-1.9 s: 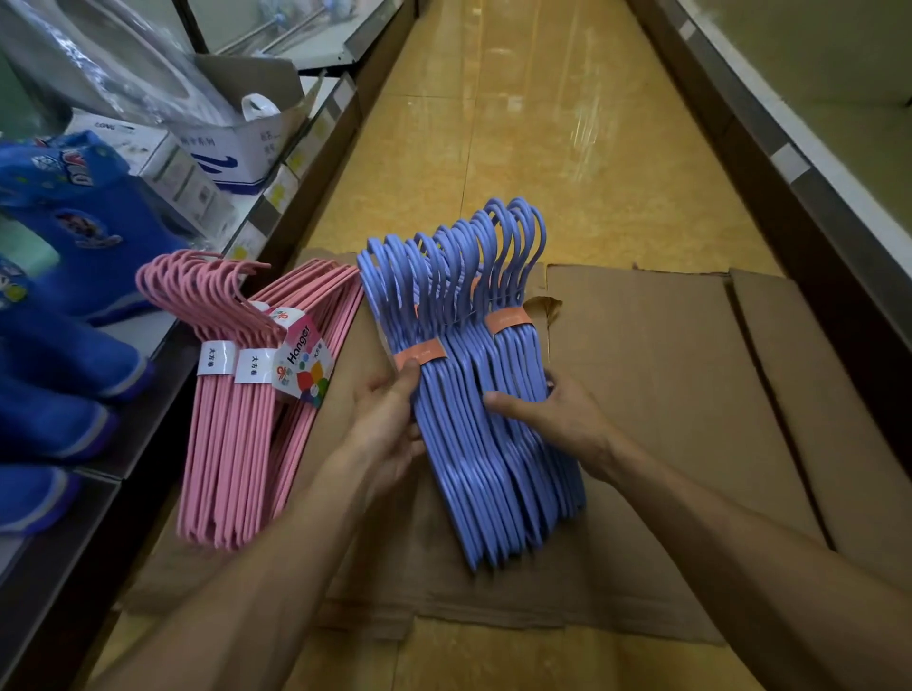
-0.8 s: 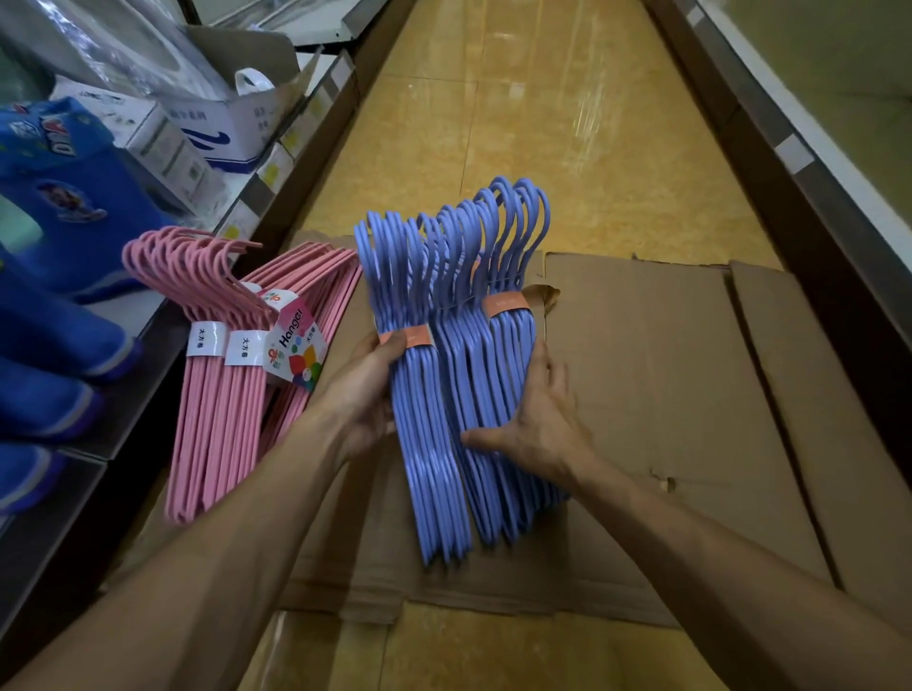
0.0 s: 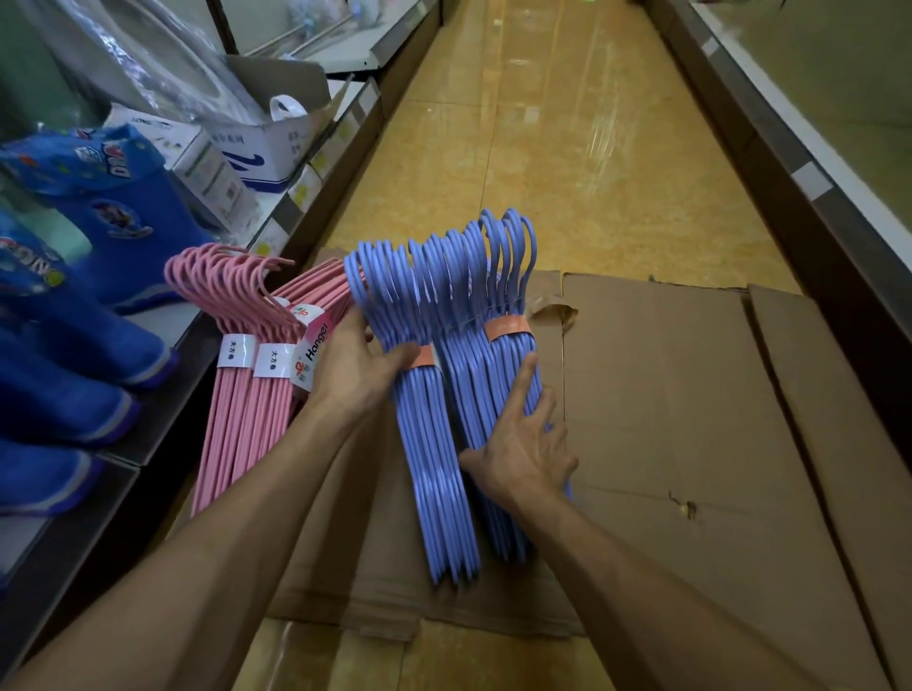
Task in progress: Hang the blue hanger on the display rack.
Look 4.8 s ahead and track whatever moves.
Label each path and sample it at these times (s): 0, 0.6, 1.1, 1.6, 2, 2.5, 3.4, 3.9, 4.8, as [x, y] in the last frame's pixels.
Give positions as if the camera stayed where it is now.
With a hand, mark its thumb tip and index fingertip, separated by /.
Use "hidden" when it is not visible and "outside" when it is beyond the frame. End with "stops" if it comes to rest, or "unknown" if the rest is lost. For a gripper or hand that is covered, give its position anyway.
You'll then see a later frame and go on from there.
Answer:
bundle of blue hangers: [456, 392] [472, 388] [523, 366] hidden hidden hidden hidden hidden hidden
left hand: [421, 342]/[392, 305] [464, 286]/[448, 275] [509, 217]/[490, 218] unknown
right hand: [461, 449]/[538, 352] [499, 451]/[556, 352] [589, 427]/[616, 320] unknown

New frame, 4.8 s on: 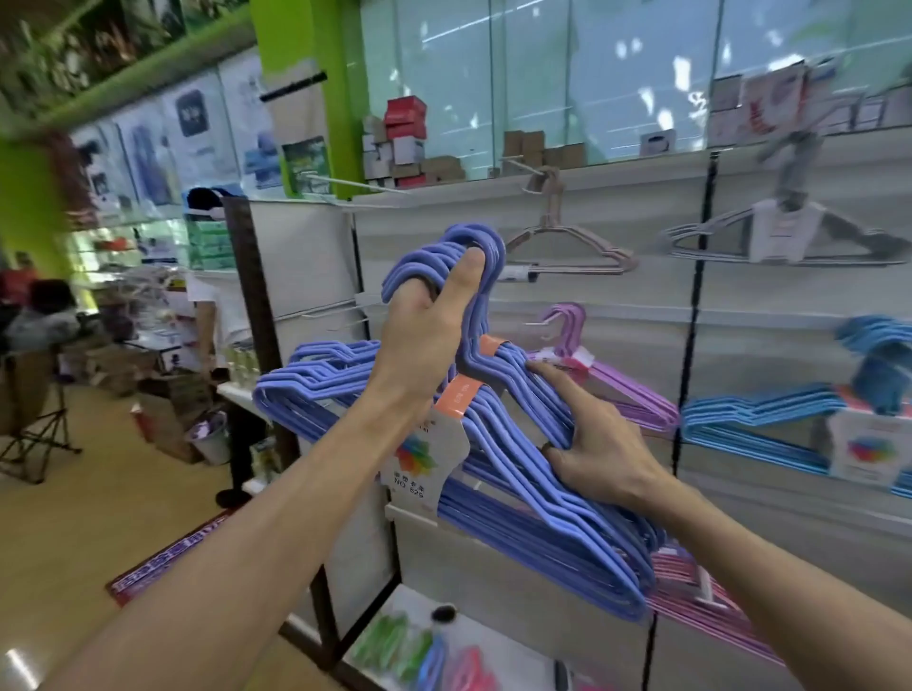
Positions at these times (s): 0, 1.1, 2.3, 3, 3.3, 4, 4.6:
bundle of blue hangers: [459, 427] [357, 350] [355, 346] [361, 356] [360, 362] [357, 364] [351, 366]
left hand: [474, 250]/[477, 288] [361, 282]/[368, 282] [362, 300]/[363, 305] [359, 311]/[358, 324] [357, 314]/[362, 325] [343, 353]/[345, 337] [321, 361]/[326, 348]
right hand: [542, 446]/[527, 355] [410, 366]/[404, 327] [410, 364]/[401, 332] [412, 373]/[403, 343] [410, 378]/[404, 346] [385, 378]/[402, 353] [358, 376]/[377, 349]

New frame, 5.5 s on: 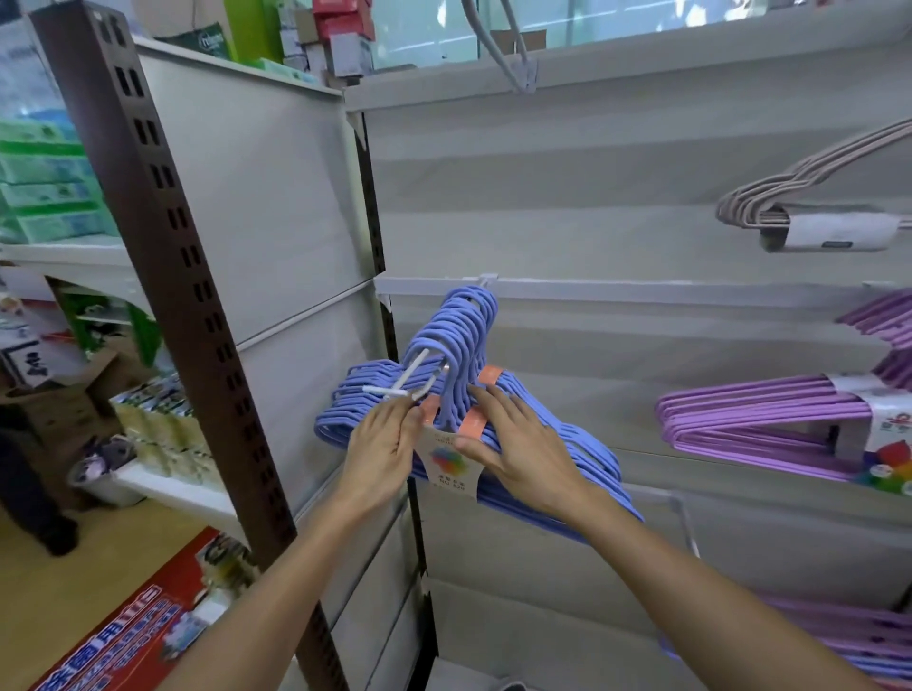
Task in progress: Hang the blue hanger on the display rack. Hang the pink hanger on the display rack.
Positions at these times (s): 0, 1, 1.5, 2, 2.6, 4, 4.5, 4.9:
bundle of blue hangers: [459, 420] [471, 412] [472, 434] [607, 493] hidden hidden hidden hidden
left hand: [416, 407]/[423, 398] [423, 416]/[426, 389] [427, 473]/[443, 449] [844, 582]/[874, 563] unknown
right hand: [456, 436]/[471, 384] [486, 423]/[504, 382] [592, 481]/[594, 455] outside unknown

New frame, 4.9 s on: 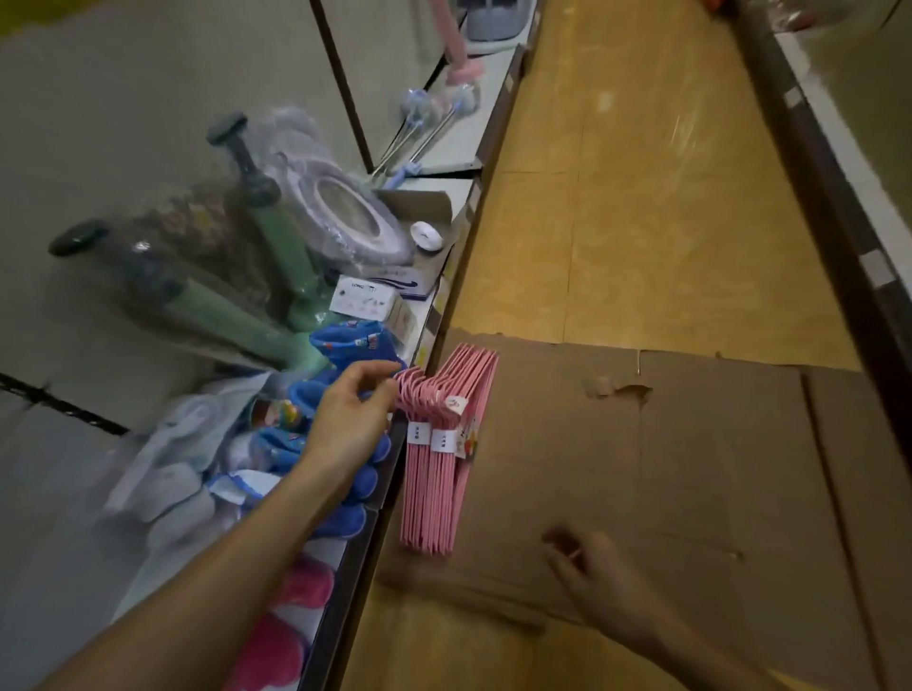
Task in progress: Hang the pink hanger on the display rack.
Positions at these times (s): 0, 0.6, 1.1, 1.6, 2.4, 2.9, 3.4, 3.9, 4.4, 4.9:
bundle of pink hangers: [442, 442] [442, 442] [446, 454] [478, 463] [520, 457] [528, 439] [557, 367] hidden hidden hidden
left hand: [391, 376]/[400, 366] [457, 408]/[433, 372] [455, 394]/[438, 368] [498, 393]/[469, 385] [537, 390]/[507, 405] [491, 401]/[472, 392] [467, 358]/[444, 359] unknown
right hand: [547, 549]/[536, 541] [499, 488]/[494, 479] [501, 498]/[497, 489] [479, 488]/[501, 451] [507, 496]/[553, 455] [536, 486]/[572, 444] [614, 454]/[636, 371] unknown

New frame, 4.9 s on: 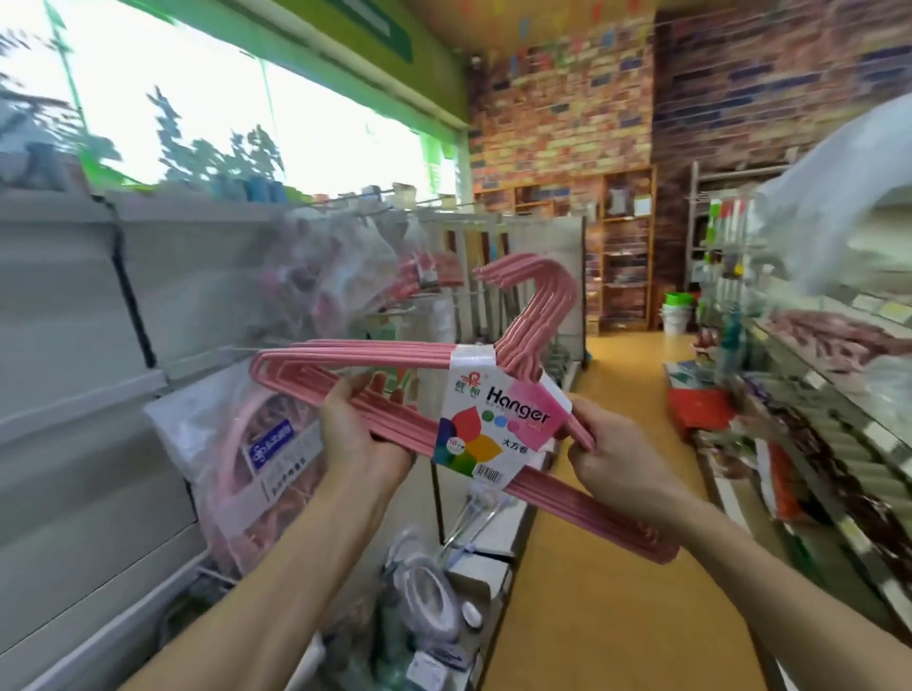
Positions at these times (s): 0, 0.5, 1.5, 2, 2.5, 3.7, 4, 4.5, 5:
bundle of pink hangers: [487, 416] [354, 478] hidden hidden hidden hidden hidden hidden hidden
left hand: [377, 371]/[381, 373] [152, 452]/[152, 456] unknown
right hand: [574, 447]/[542, 412] [455, 492]/[415, 440] unknown

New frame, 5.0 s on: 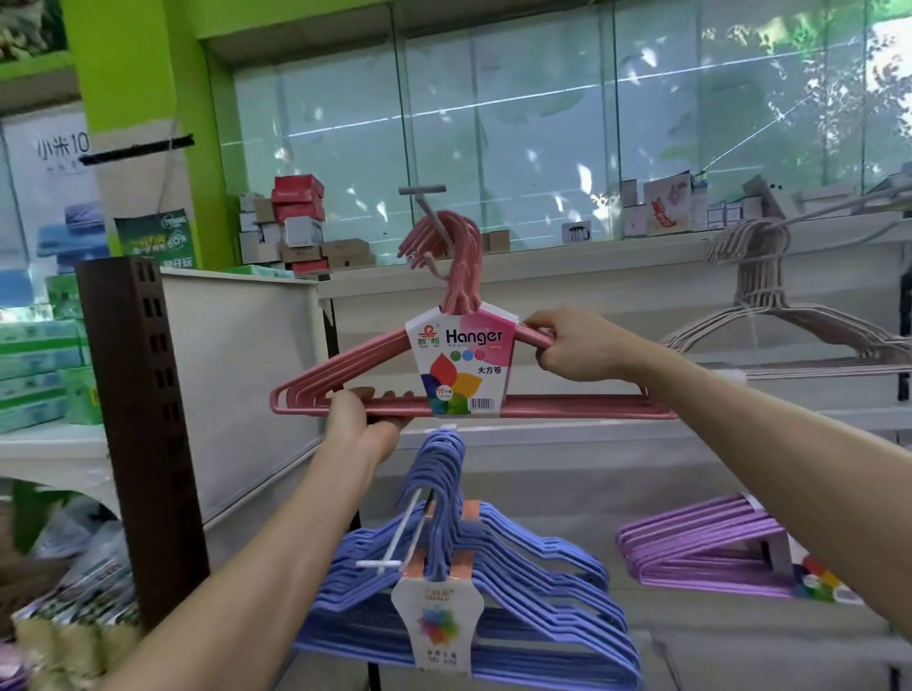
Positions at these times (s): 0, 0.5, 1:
left hand: [379, 397]/[378, 389] [397, 400]/[394, 387] [399, 395]/[402, 395]

